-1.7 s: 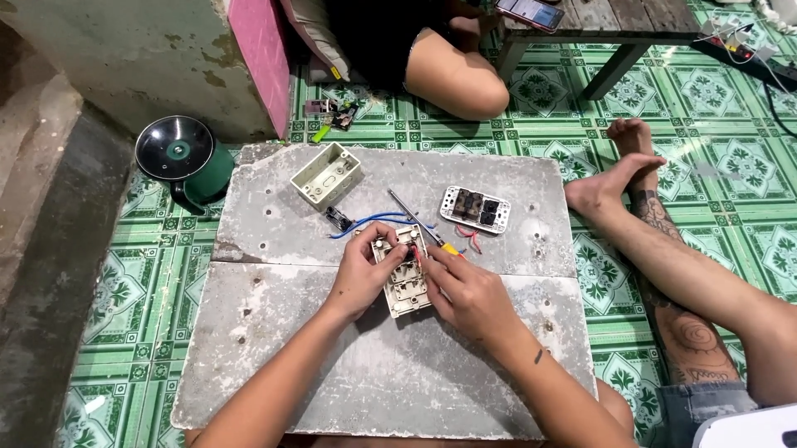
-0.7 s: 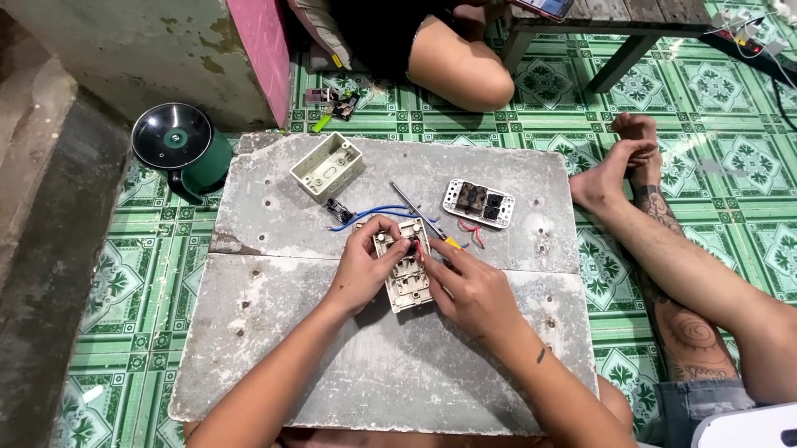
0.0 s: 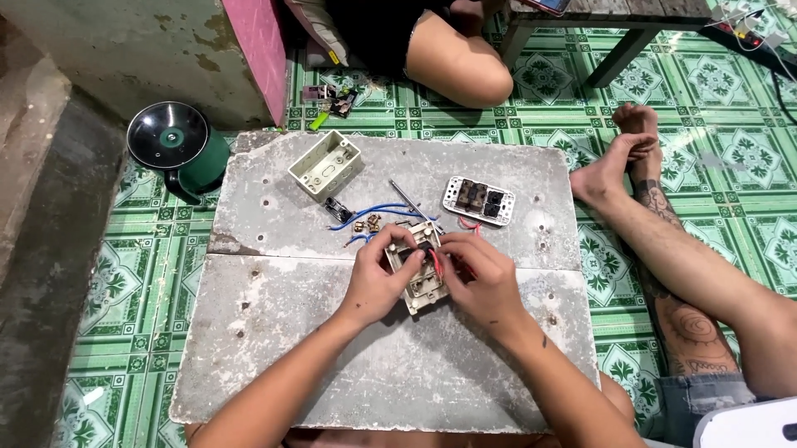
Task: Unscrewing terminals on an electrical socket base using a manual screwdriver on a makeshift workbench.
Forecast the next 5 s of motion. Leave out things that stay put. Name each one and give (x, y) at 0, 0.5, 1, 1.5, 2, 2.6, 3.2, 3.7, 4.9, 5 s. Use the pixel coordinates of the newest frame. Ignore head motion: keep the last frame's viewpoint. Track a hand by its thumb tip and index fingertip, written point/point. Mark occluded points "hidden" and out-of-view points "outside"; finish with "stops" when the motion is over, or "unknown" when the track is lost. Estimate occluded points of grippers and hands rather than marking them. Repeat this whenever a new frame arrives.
cream socket base with black module and red wires: (420, 266) (393, 239) (406, 285) (405, 274) (402, 266) (402, 270) (400, 267) (399, 265) (407, 292) (409, 298)
screwdriver with yellow and red handle: (423, 217) (441, 223) (527, 358) (471, 358) (454, 354) (458, 358) (455, 363) (457, 370) (495, 350) (502, 351)
left hand: (424, 253)/(416, 249) (398, 232)/(382, 201) (391, 297)/(390, 246) (395, 286)/(389, 248) (402, 290)/(380, 254) (411, 299)/(413, 245) (410, 299)/(409, 238) (409, 297)/(413, 238) (404, 320)/(423, 268) (403, 324)/(428, 274)
right hand: (439, 251)/(437, 253) (460, 245)/(460, 227) (544, 405)/(549, 376) (477, 406)/(487, 363) (482, 396)/(465, 362) (488, 396)/(467, 366) (490, 396)/(463, 373) (488, 409)/(457, 386) (526, 397)/(518, 348) (539, 397)/(529, 345)

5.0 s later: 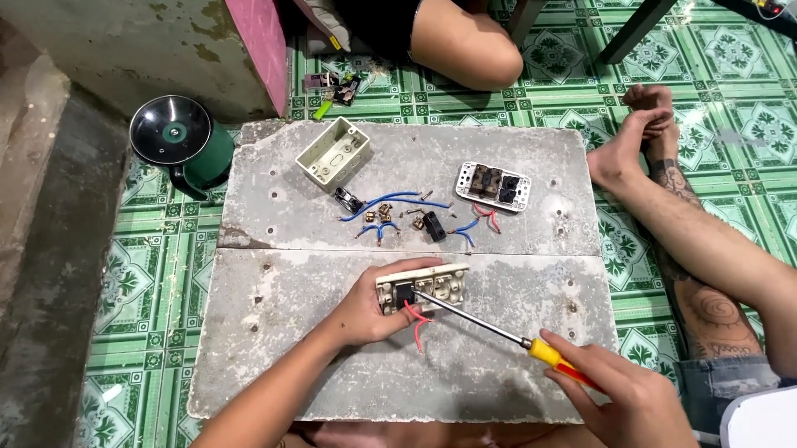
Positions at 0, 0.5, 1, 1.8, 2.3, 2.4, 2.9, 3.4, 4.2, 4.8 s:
cream socket base with black module and red wires: (421, 289) (429, 300) (415, 273) (427, 297) (433, 293) (430, 293) (426, 287) stops
screwdriver with yellow and red handle: (518, 340) (522, 337) (552, 266) (475, 233) (460, 223) (446, 216) (471, 233) (409, 218) (448, 204) (443, 207)
left hand: (417, 315)/(440, 264) (423, 321)/(449, 274) (405, 284)/(401, 239) (416, 297)/(420, 278) (421, 304)/(425, 268) (412, 300)/(418, 266) (408, 307)/(419, 252) (401, 207)/(420, 217) (404, 202)/(418, 183) (404, 207)/(419, 188)
right hand: (558, 385)/(546, 333) (603, 375)/(574, 338) (603, 296)/(604, 266) (504, 256)/(514, 238) (462, 264)/(457, 247) (445, 253)/(438, 243) (487, 248)/(487, 231) (431, 252)/(427, 227) (465, 213)/(463, 184) (459, 221)/(455, 195)

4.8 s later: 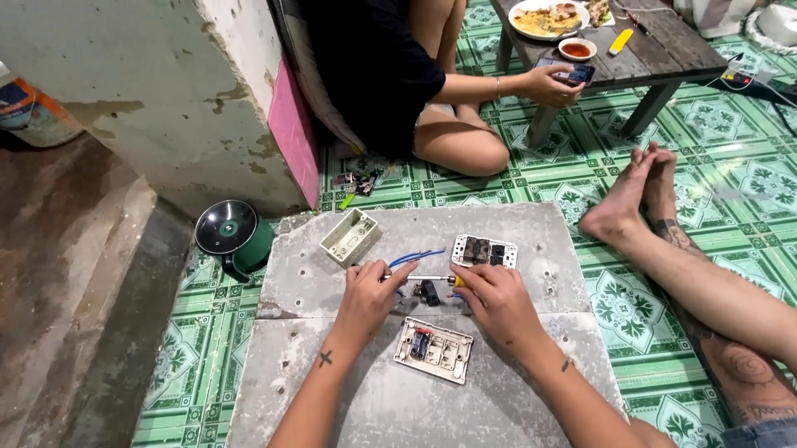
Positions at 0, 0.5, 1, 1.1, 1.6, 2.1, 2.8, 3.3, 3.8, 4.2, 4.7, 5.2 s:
screwdriver with yellow and red handle: (440, 277) (440, 286) (446, 277) (457, 267) (428, 268) (425, 277) (421, 282) (424, 283) (417, 301) (410, 302) (411, 292) (409, 294)
left hand: (407, 279)/(417, 262) (403, 292)/(420, 269) (420, 289)/(431, 272) (408, 285)/(427, 263) (418, 338)/(420, 294) (408, 373)/(423, 328) (410, 366)/(421, 333) (412, 370)/(425, 333) (407, 370)/(417, 339) stops
right hand: (454, 289)/(449, 266) (457, 299)/(452, 274) (468, 279)/(481, 246) (479, 262)/(497, 228) (417, 243)/(416, 197) (418, 250)/(411, 219) (412, 258)/(407, 233) (417, 258)/(413, 239) (393, 309)/(408, 276) (386, 299)/(390, 273) (404, 302)/(376, 262) (411, 293)/(387, 276)

